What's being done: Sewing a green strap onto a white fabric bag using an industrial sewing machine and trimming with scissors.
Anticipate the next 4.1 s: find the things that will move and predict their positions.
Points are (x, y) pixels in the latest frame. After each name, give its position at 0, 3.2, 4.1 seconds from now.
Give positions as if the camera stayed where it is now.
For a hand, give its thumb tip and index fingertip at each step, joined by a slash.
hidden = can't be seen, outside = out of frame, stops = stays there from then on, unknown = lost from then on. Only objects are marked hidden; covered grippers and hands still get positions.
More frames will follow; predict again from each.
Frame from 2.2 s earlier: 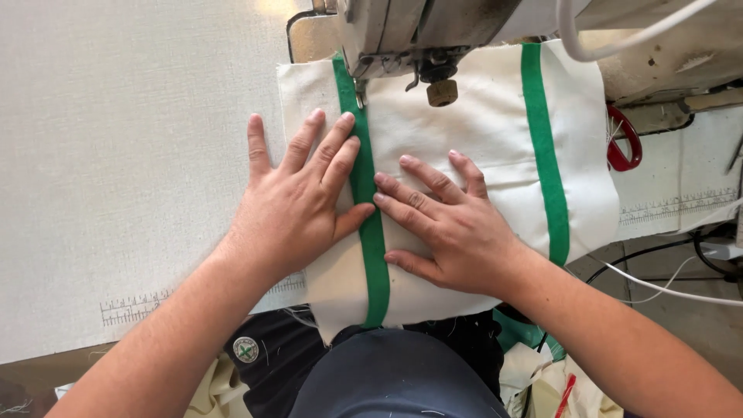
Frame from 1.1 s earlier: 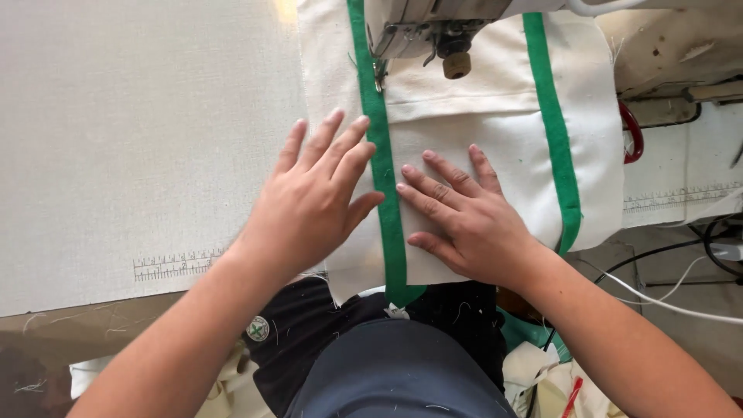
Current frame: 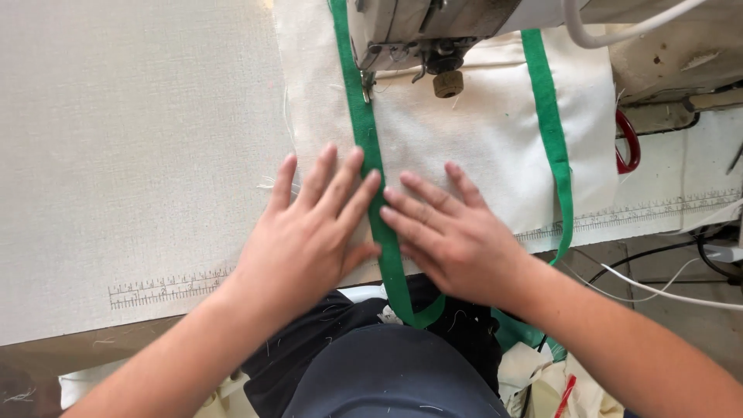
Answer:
white fabric bag panel with green strap: (455, 114) (459, 105) (247, 35)
left hand: (384, 250)/(378, 172) outside (344, 137)/(354, 109)

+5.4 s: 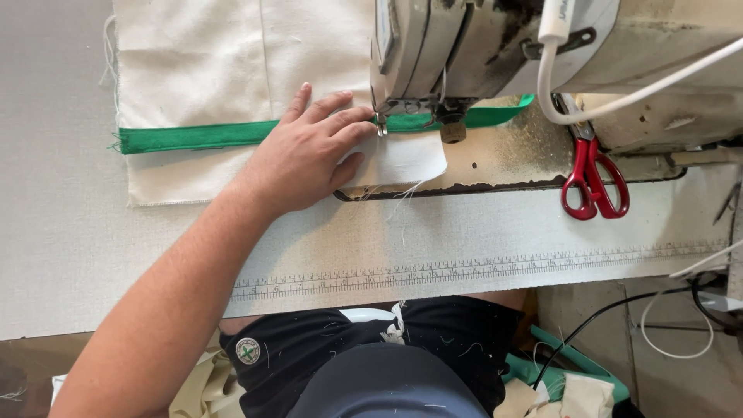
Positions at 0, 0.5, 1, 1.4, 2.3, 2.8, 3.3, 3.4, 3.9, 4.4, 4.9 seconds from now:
white fabric bag panel with green strap: (276, 67) (275, 56) (283, 227) (292, 238) (280, 209) (280, 160) (277, 159) (278, 160) (280, 167) (277, 161) (280, 159)
left hand: (360, 157)/(372, 130) (358, 149)/(370, 121) (317, 325)/(280, 323) (381, 280)/(361, 194) (394, 287)/(387, 208) (391, 236)/(383, 157) (390, 281)/(383, 192) (391, 282)/(383, 192) (391, 288)/(382, 190) (396, 288)/(384, 193) (390, 263)/(370, 260)

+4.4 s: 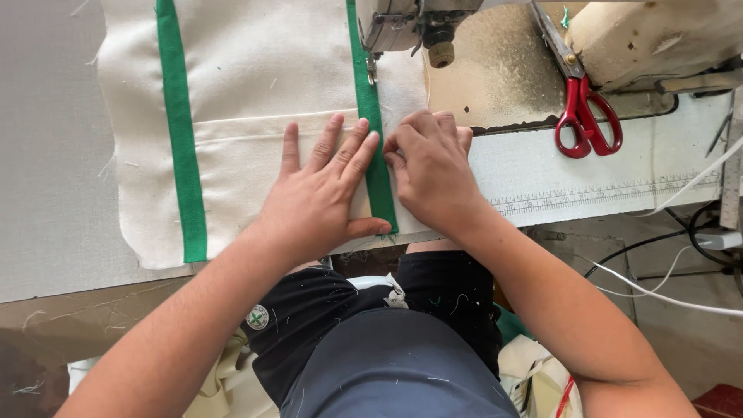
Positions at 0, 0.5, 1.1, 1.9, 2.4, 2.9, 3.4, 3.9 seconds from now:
red-handled scissors: (577, 86) (577, 86) (577, 86) (538, 197) (413, 254) (530, 157) (570, 112) (570, 112)
left hand: (395, 227)/(378, 132) (388, 206)/(369, 205) (377, 202)/(371, 207) (373, 200)/(356, 215) (379, 199)/(363, 211) (413, 224)/(371, 208) (394, 210)/(371, 122) (391, 222)/(374, 135)
right hand: (390, 157)/(392, 156) (400, 167)/(399, 147) (401, 158)/(403, 149) (538, 214)/(532, 246) (407, 280)/(417, 304) (498, 182)/(517, 206) (422, 187)/(387, 154) (421, 248)/(397, 222)

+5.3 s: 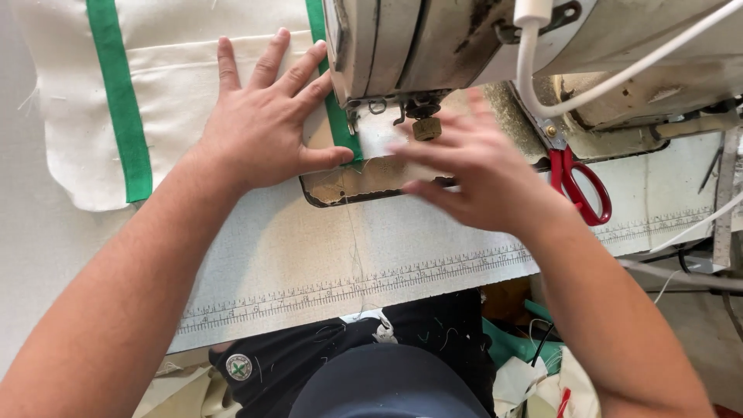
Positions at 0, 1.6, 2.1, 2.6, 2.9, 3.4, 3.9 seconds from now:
white fabric bag panel with green strap: (221, 64) outside outside (107, 207) (161, 304) (172, 322) (152, 319)
red-handled scissors: (561, 157) (561, 157) (561, 157) (561, 157) (561, 157) (451, 352) (378, 308)
left hand: (356, 155)/(336, 72) (349, 91)/(332, 6) (349, 87)/(320, 5) (193, 79)/(137, 36) (281, 215)/(260, 155) (316, 269)/(269, 198) (325, 279)/(265, 203)

